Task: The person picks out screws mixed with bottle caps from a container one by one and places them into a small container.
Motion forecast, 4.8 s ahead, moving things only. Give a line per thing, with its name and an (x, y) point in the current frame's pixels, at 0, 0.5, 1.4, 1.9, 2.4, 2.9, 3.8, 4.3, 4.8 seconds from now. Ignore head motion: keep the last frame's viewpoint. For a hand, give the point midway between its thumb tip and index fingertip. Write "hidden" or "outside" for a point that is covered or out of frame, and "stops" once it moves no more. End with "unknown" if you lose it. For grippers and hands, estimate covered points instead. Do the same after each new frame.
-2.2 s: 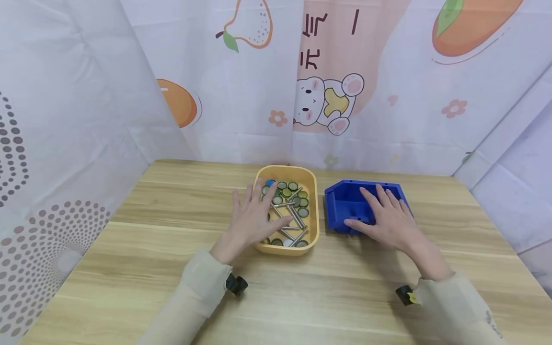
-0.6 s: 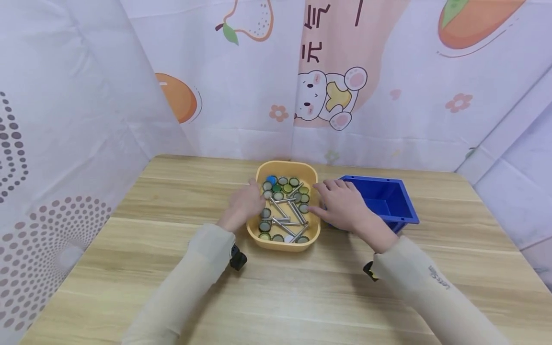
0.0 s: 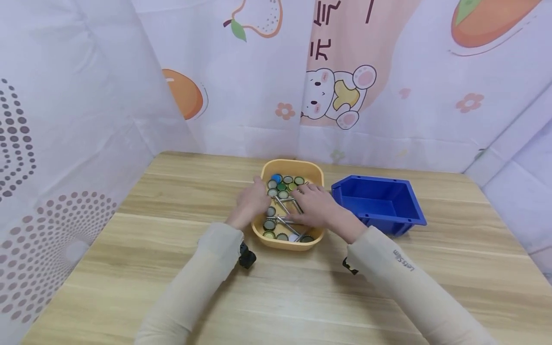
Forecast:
long silver screw: (284, 219) (284, 219) (283, 218) (286, 220) (286, 219) (289, 207) (308, 188) (335, 179) (353, 185)
right hand: (293, 206) (289, 219) (290, 225) (292, 228) (292, 226) (293, 214) (314, 195) (343, 187) (362, 193)

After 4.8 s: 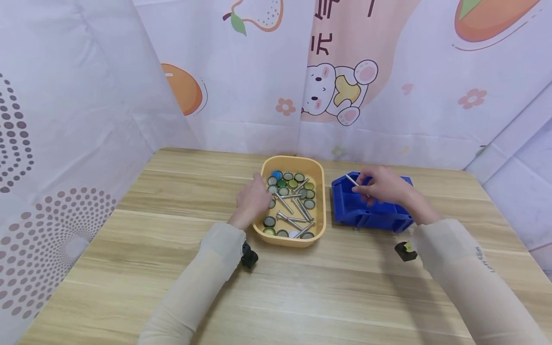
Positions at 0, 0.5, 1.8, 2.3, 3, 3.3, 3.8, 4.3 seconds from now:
long silver screw: (354, 182) (350, 204) stops
right hand: (363, 190) (367, 193) (312, 206) (297, 213) (293, 224) (294, 229) (295, 228) (297, 221)

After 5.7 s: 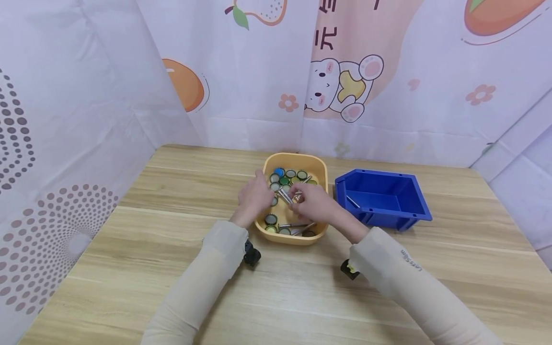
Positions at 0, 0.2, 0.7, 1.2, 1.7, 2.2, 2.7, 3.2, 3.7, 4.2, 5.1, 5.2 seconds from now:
long silver screw: (287, 196) (288, 194) (307, 181) (333, 172) (354, 167) (362, 177) (362, 188) (347, 198) stops
right hand: (294, 205) (294, 202) (313, 190) (340, 176) (360, 173) (370, 183) (372, 193) (369, 186) (352, 184) (323, 191) (302, 225) (302, 227)

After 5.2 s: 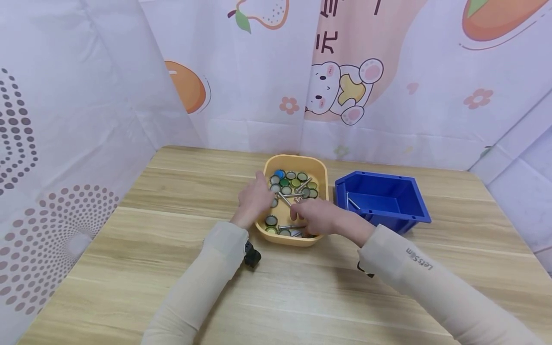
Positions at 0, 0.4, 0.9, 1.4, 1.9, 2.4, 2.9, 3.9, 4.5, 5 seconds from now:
long silver screw: (292, 227) (292, 227) (293, 228) (292, 223) (293, 222) (293, 217) (295, 214) (293, 212) (294, 201) (313, 184)
right hand: (302, 228) (304, 232) (307, 234) (307, 230) (303, 230) (300, 220) (306, 218) (300, 217) (303, 209) (322, 192)

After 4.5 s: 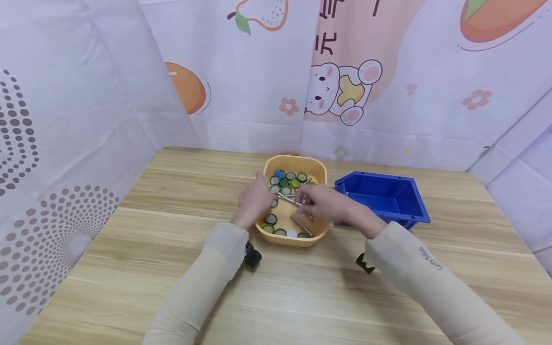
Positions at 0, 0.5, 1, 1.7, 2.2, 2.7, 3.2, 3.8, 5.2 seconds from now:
long silver screw: (293, 201) (313, 184) (338, 176) (357, 181) (365, 203) stops
right hand: (303, 209) (322, 192) (347, 184) (368, 187) (372, 194) (363, 187) (333, 185) (310, 196) (303, 212)

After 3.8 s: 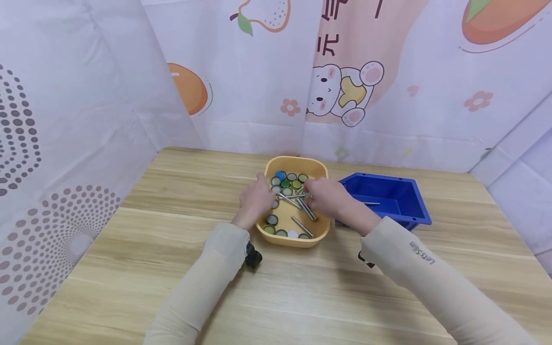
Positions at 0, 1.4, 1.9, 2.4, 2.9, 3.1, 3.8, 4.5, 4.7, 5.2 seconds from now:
long silver screw: (309, 209) hidden hidden (299, 209) (293, 203) (291, 201) (290, 190) (315, 172) (326, 168) (352, 174)
right hand: (311, 196) (305, 213) (301, 213) (301, 214) (301, 209) (298, 208) (298, 196) (324, 177) (333, 173) (360, 178)

